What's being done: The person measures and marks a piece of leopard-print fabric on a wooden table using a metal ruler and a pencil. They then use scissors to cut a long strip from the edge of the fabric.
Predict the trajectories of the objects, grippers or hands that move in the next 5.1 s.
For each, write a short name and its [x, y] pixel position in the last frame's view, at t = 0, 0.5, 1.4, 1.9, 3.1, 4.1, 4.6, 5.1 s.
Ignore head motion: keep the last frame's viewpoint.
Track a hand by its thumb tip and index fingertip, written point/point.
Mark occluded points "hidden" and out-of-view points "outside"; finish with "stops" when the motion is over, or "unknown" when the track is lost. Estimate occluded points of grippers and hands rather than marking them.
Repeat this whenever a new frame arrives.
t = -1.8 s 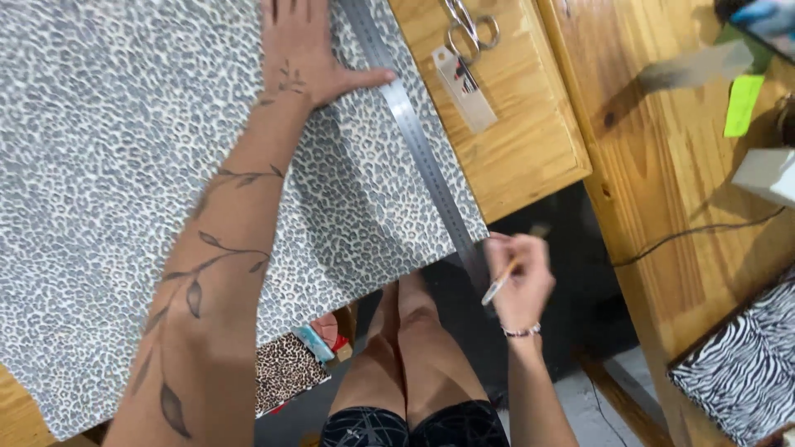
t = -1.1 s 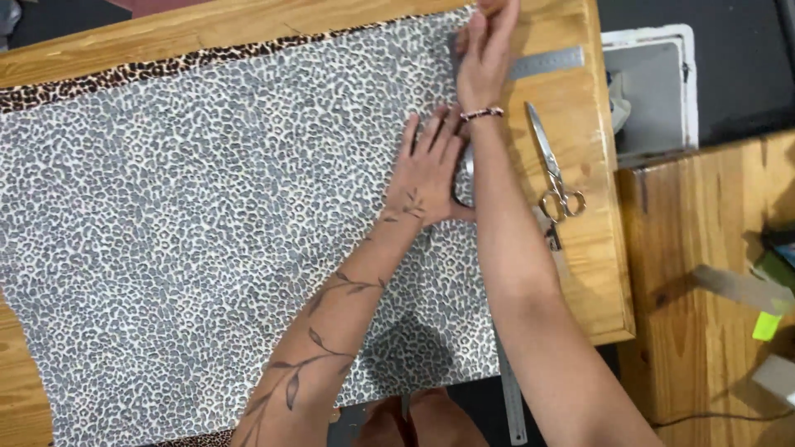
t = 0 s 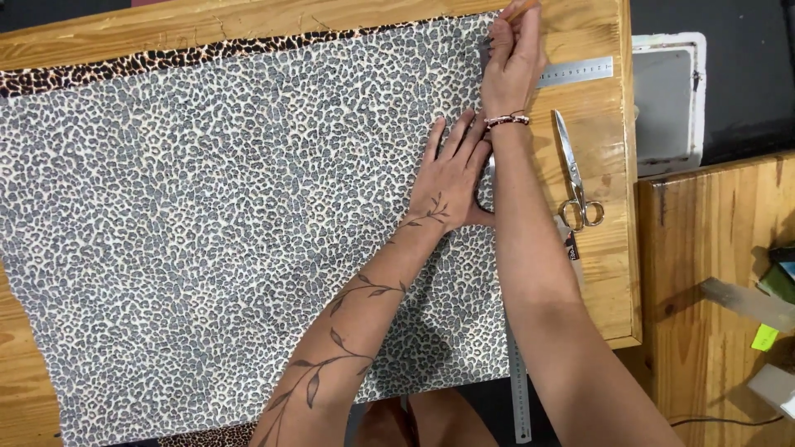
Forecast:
short metal ruler: [492, 199] [500, 216] [471, 265] [33, 319] [0, 315] outside outside outside
orange pencil with clear cap: [517, 9] [543, 19] outside outside [32, 222] [4, 233] [6, 231] [10, 237]
left hand: [507, 228]/[488, 134] [513, 232]/[493, 127] [433, 440]/[452, 426] [101, 433]/[158, 442] outside outside/[73, 445] outside outside
right hand: [508, 18]/[501, 24] [528, 20]/[532, 8] outside/[478, 431] outside outside outside outside outside

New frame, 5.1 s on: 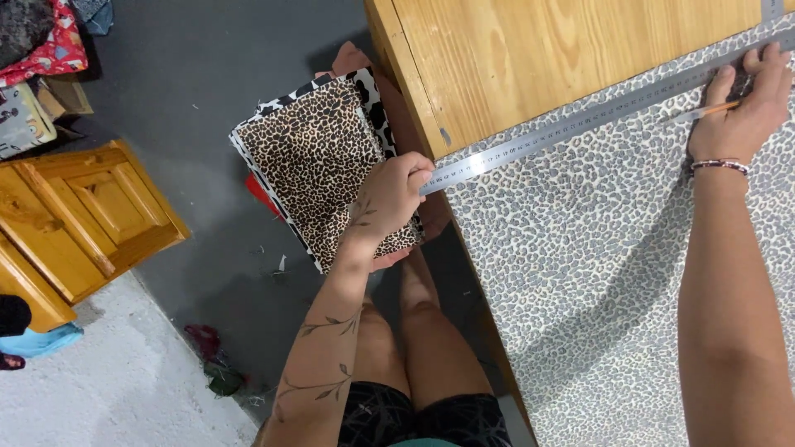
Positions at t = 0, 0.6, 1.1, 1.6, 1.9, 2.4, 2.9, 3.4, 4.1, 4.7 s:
short metal ruler: [605, 114] [609, 111] [607, 112] [605, 112] [604, 112] [602, 112] [605, 115] [605, 120] [579, 121] [565, 109]
orange pencil with clear cap: [718, 108] [720, 107] [720, 106] [720, 107] [720, 106] [720, 106] [720, 107] [725, 109] [718, 117] [783, 95]
left hand: [429, 169]/[435, 175] [441, 165]/[437, 170] [439, 175]/[442, 171] [434, 176]/[433, 165] [428, 179]/[435, 171] [430, 181]/[427, 174] [430, 181]/[429, 170] [432, 178]/[427, 164] outside [770, 54]/[734, 57]
right hand: [734, 66]/[768, 43] [734, 68]/[746, 64] [734, 67]/[753, 54] [732, 68]/[761, 46] [733, 68]/[766, 44] [736, 67]/[771, 43] [734, 68]/[742, 68] [736, 70]/[753, 55] [733, 81]/[792, 49] outside

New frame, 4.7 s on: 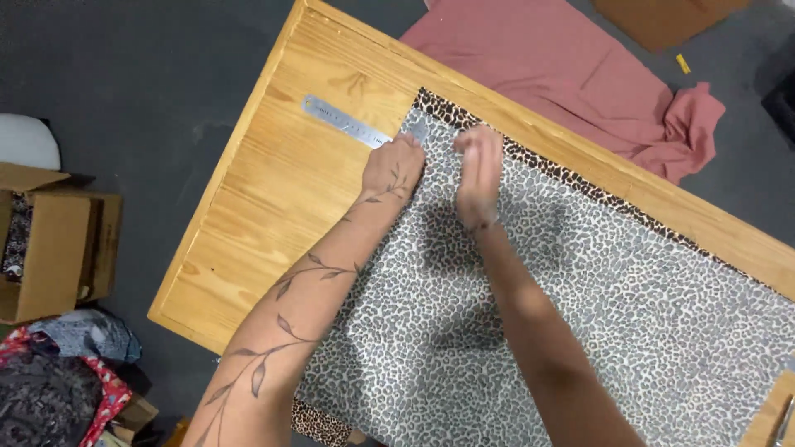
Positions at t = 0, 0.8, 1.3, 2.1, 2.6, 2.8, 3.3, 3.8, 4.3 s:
short metal ruler: [363, 242] [360, 247] [355, 255] [311, 273] [545, 273] [567, 261] [548, 303] [552, 286] [552, 286]
long metal ruler: [344, 122] [344, 122] [344, 122] [344, 122] [344, 122] [344, 122] [344, 122] [562, 184] [574, 186]
orange pencil with clear cap: [424, 184] [454, 127] [512, 157] outside [582, 438] [588, 435] outside outside outside
left hand: [416, 148]/[409, 157] [412, 154]/[411, 154] [398, 178]/[414, 142] [283, 340]/[280, 330] [539, 317]/[519, 307] [590, 285]/[572, 280] [572, 325]/[565, 313] [520, 156]/[523, 135] [505, 147]/[498, 138]
right hand: [473, 147]/[455, 144] [433, 130]/[433, 128] [489, 147]/[493, 135] outside [561, 420]/[579, 379] [567, 415]/[585, 372] [736, 443]/[715, 413] outside outside

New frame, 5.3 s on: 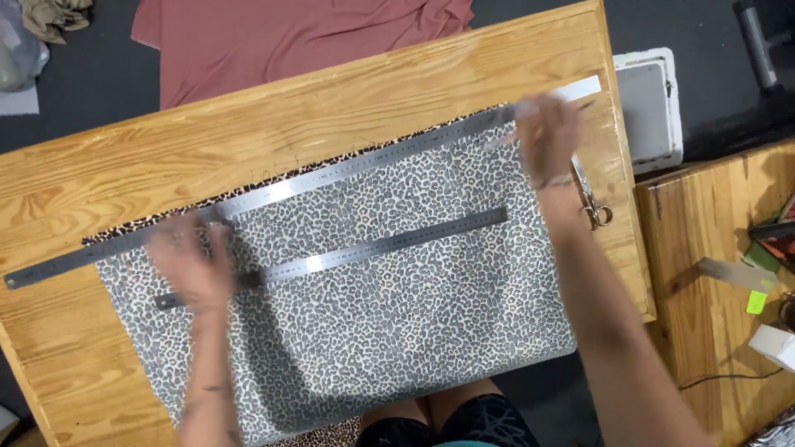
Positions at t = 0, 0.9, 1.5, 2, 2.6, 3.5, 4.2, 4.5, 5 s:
long metal ruler: [317, 178] [322, 177] [342, 163] [302, 178] [302, 178] [318, 171] [328, 169] [352, 159] [347, 160]
orange pencil with clear cap: [537, 125] [455, 178] [448, 185] [457, 179] [451, 182] [452, 182] [458, 178] stops
left hand: [217, 220]/[199, 210] [297, 220]/[259, 199] [218, 239]/[162, 231] [197, 248]/[148, 241] [200, 247]/[152, 240] [224, 239]/[163, 230] [220, 235]/[158, 233] stops
right hand: [522, 104]/[522, 100] [454, 160]/[455, 136] [456, 160]/[450, 142] [454, 161]/[453, 143] [450, 162]/[446, 145] [459, 157]/[459, 133] stops

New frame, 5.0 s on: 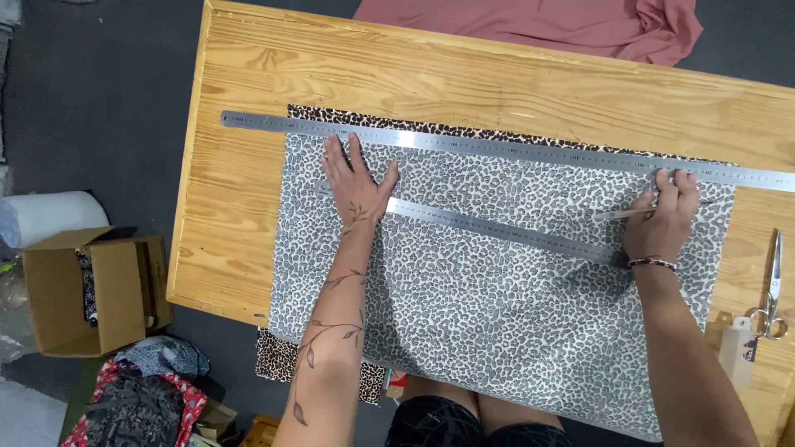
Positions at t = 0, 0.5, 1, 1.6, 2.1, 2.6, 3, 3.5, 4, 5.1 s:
long metal ruler: [509, 150] [519, 151] [525, 155] [553, 162] [574, 162] [591, 162] [585, 160] stops
orange pencil with clear cap: [640, 211] [637, 206] [635, 179] [629, 172] [640, 175] outside outside outside [789, 193] [546, 165]
left hand: [394, 163]/[349, 131] [396, 155]/[355, 135] [396, 151]/[358, 146] [624, 139]/[696, 163] [571, 173]/[707, 168] [635, 137]/[710, 170] [632, 132]/[703, 171] [629, 137]/[704, 169] [630, 134]/[705, 167] [618, 124]/[708, 169]
right hand: [652, 194]/[659, 173] [644, 186]/[661, 174] [617, 173]/[679, 167] [602, 178]/[677, 164] [658, 179]/[692, 166] outside [765, 185]/[769, 185] [784, 189]/[785, 184] [777, 188]/[769, 184] [512, 189]/[509, 180]

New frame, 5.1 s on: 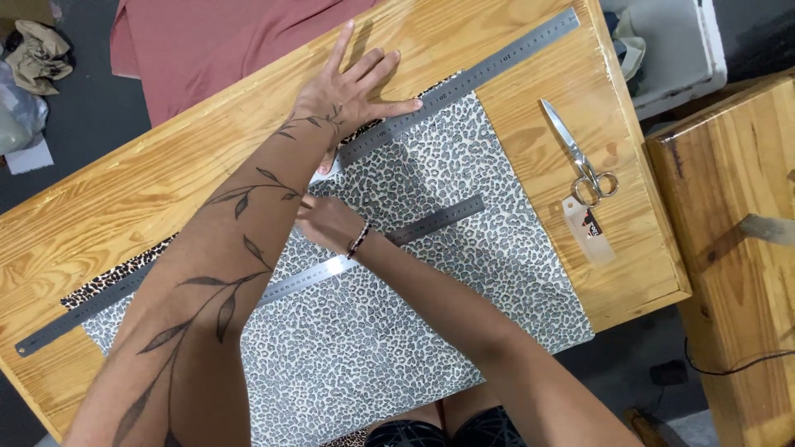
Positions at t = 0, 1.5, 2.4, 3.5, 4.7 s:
long metal ruler: [320, 171] [280, 203] [275, 196] [238, 215] [246, 209]
orange pencil with clear cap: [316, 180] hidden [394, 163] [384, 173] [299, 197]
left hand: [330, 109]/[425, 99] [381, 121]/[392, 67] [338, 132]/[386, 128] [156, 251]/[213, 233] [150, 246]/[199, 238]
right hand: [302, 225]/[293, 218] [362, 199]/[217, 162] [381, 170]/[367, 141] [382, 154]/[359, 151] [280, 202]/[282, 202]

